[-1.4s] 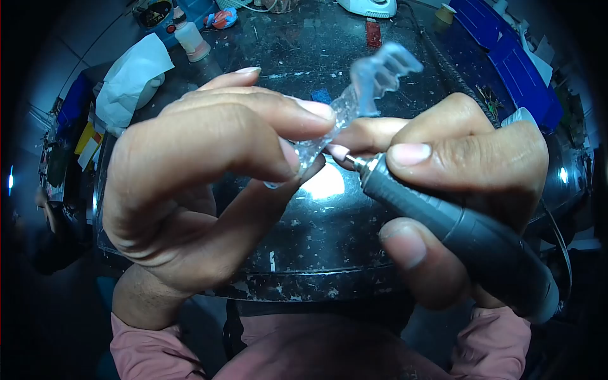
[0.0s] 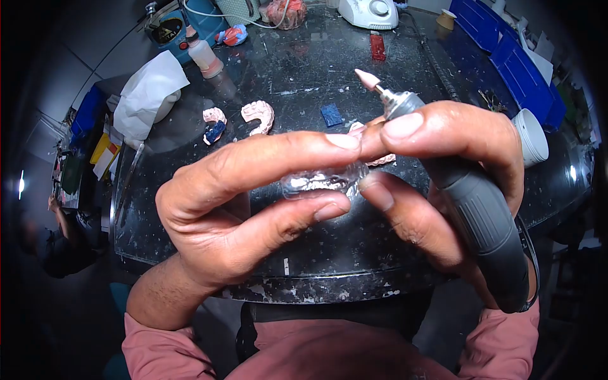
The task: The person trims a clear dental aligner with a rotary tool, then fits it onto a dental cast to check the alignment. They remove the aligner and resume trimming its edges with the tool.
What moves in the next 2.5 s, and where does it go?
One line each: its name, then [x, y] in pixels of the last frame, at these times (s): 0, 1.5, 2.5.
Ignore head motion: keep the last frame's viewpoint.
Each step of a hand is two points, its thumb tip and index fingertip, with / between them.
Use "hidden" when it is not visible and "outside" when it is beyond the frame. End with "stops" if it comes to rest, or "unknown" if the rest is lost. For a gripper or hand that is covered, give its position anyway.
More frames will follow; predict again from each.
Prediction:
clear dental aligner: [323, 180] [313, 178] [306, 165]
gray rotary tool handpiece: [470, 204] [450, 195] [435, 207]
left hand: [337, 246]/[327, 158] [322, 214]/[300, 134] [292, 176]/[297, 130]
right hand: [371, 192]/[415, 126] [365, 187]/[367, 116] [410, 251]/[387, 154]

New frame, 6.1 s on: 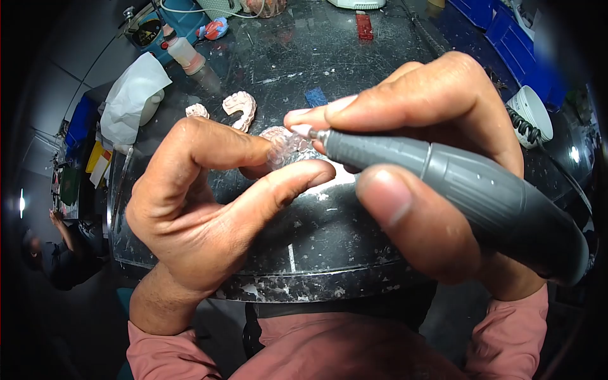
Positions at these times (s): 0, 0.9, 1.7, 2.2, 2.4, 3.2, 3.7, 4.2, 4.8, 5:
clear dental aligner: [291, 149] [283, 151] [287, 152] [286, 151] [281, 144] [314, 152] [314, 88] [344, 62] [342, 78] [318, 99]
gray rotary tool handpiece: [451, 185] [450, 178] [453, 190] [453, 191] [455, 178] [454, 143] [452, 139] [463, 99] [469, 115] [465, 138]
pale pink dental cast: [197, 112] [197, 112] [197, 112] [197, 112] [197, 112] [197, 112] [197, 112] [183, 122] [228, 98] [262, 110]
blue wax piece: hidden [197, 124] [197, 124] [197, 124] [197, 124] [197, 124] [197, 124] [199, 128] [252, 87] [286, 96]
left hand: [299, 186]/[265, 163] [264, 172]/[266, 135] [273, 177]/[268, 156] [282, 181]/[269, 159] [285, 176]/[265, 149] [309, 172]/[297, 113] [159, 62]/[176, 74] [190, 124]/[195, 101] [222, 94]/[244, 93] [248, 111]/[282, 102]
right hand: [377, 212]/[370, 103] [410, 201]/[370, 118] [380, 218]/[368, 119] [371, 236]/[369, 120] [392, 192]/[366, 104] [337, 139]/[333, 56] [356, 85]/[353, 36] [378, 56]/[375, 23] [370, 76]/[369, 28] [355, 102]/[357, 42]

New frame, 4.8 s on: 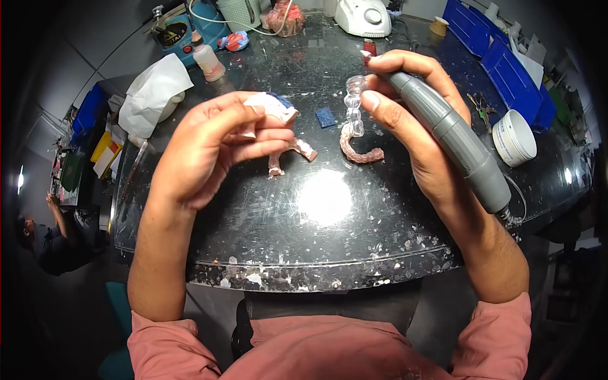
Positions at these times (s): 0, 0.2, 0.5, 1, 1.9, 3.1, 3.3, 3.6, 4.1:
clear dental aligner: [354, 103] [336, 117] [312, 133] [314, 118] [332, 166] [320, 114] [322, 149] [326, 157] [337, 157]
gray rotary tool handpiece: [447, 133] [441, 150] [421, 168] [434, 147] [433, 196] [428, 166] [417, 189] [429, 197] [429, 186]
pale pink dental cast: [270, 107] [297, 121] [310, 133] [313, 118] [318, 153] [320, 126] [326, 152] [327, 160] [330, 162]
blue wax piece: [281, 101] [311, 112] [328, 119] [331, 110] [331, 159] [343, 112] hidden hidden hidden
left hand: [255, 103]/[270, 105] [281, 120]/[303, 116] [268, 101]/[323, 120] [301, 122]/[317, 105] [324, 209]/[304, 139] [279, 116]/[336, 119] [277, 118]/[345, 134] [289, 124]/[354, 134] [290, 130]/[358, 147]
right hand: [375, 102]/[377, 66] [363, 121]/[368, 77] [351, 136]/[356, 89] [350, 130]/[354, 86] [342, 181]/[381, 136] [350, 143]/[371, 87] [336, 175]/[355, 119] [348, 172]/[359, 130] [345, 182]/[366, 137]

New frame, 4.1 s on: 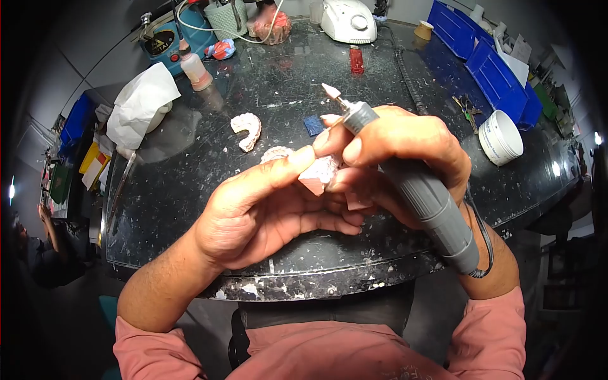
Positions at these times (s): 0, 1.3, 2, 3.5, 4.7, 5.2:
clear dental aligner: [329, 167] [386, 145] [334, 120] [333, 103] [301, 164] [297, 159]
gray rotary tool handpiece: [420, 192] [463, 161] [435, 138] [414, 119] [415, 198] [399, 189]
pale pink dental cast: [323, 173] [345, 168] [306, 145] [292, 149] [301, 159] [299, 162]
blue wax piece: hidden [372, 180] [330, 153] [312, 158] [325, 164] [329, 172]
left hand: [281, 141]/[348, 155] [307, 160]/[364, 175] [279, 150]/[329, 135] [309, 155]/[323, 142] [246, 109]/[343, 140] [260, 116]/[351, 139]
right hand: [338, 191]/[359, 148] [372, 143]/[417, 97] [354, 122]/[357, 102] [357, 95]/[359, 79] [325, 140]/[363, 110] [315, 143]/[345, 116]

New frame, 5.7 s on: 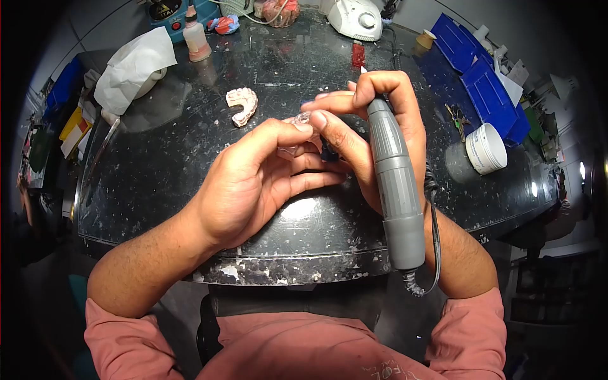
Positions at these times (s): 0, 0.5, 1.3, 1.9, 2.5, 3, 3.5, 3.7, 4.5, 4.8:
clear dental aligner: [300, 125] [304, 113] [289, 95] [300, 153] [300, 159] [296, 150] [312, 92] [305, 95] [361, 130] [381, 95]
gray rotary tool handpiece: [393, 176] [412, 165] [401, 164] [425, 134] [423, 151] [429, 139] [443, 143] [449, 157] [454, 176] [448, 127]
pale pink dental cast: [302, 133] [302, 119] [289, 101] [300, 159] [302, 167] [298, 158] [319, 100] [312, 108] [334, 141] [322, 126]
blue wax piece: [329, 150] [318, 134] [305, 108] [322, 129] [322, 144] [325, 135] [344, 102] [342, 128] [356, 170] [340, 143]
left hand: [291, 121]/[339, 126] [280, 110]/[329, 115] [269, 106]/[305, 93] [308, 113]/[325, 150] [298, 120]/[315, 150] [301, 112]/[311, 136] [299, 109]/[336, 108] [250, 77]/[349, 117] [291, 108]/[362, 157] [292, 107]/[349, 137]
right hand: [321, 120]/[357, 99] [339, 105]/[369, 86] [326, 115]/[361, 88] [335, 117]/[339, 116] [330, 126]/[341, 111] [336, 108]/[342, 113] [370, 84]/[372, 91] [378, 97]/[408, 77] [375, 130]/[428, 98] [385, 92]/[410, 74]

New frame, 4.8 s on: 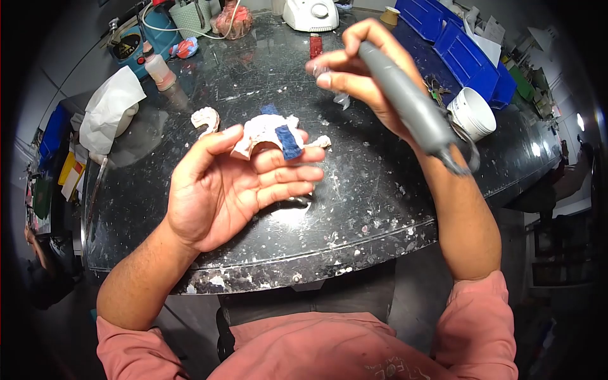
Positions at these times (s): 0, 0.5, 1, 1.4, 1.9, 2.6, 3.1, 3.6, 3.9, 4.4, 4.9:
clear dental aligner: [331, 84] hidden hidden hidden hidden [313, 87] [300, 71] [255, 143] [256, 140] [266, 146] [281, 131]
gray rotary tool handpiece: [407, 99] [366, 159] [343, 168] [388, 146] [367, 171] [402, 79] [350, 83] [374, 163] [361, 169] [352, 172] [388, 130]
pale pink dental cast: [266, 130] [245, 128] [249, 127] [253, 136] [258, 154] [264, 138] [270, 145] [280, 153] [278, 152] [277, 155] [284, 137]
blue wax piece: [288, 142] [267, 134] [267, 125] [281, 138] [252, 153] [238, 143] [245, 149] [256, 159] [255, 159] [259, 150] [262, 129]
left hand: [230, 120]/[300, 134] [215, 132]/[283, 124] [224, 138]/[286, 121] [222, 132]/[293, 138] [244, 151]/[305, 144] [224, 141]/[293, 138] [227, 146]/[297, 148] [242, 155]/[304, 158] [234, 155]/[302, 153] [253, 148]/[299, 153] [246, 126]/[266, 166]
right hand: [329, 79]/[351, 53] [277, 124]/[313, 86] [275, 129]/[297, 97] [280, 124]/[318, 77] [260, 144]/[300, 98] [334, 62]/[360, 55] [327, 65]/[351, 55] [279, 132]/[319, 98] [282, 131]/[320, 101] [281, 140]/[305, 111] [283, 104]/[313, 104]

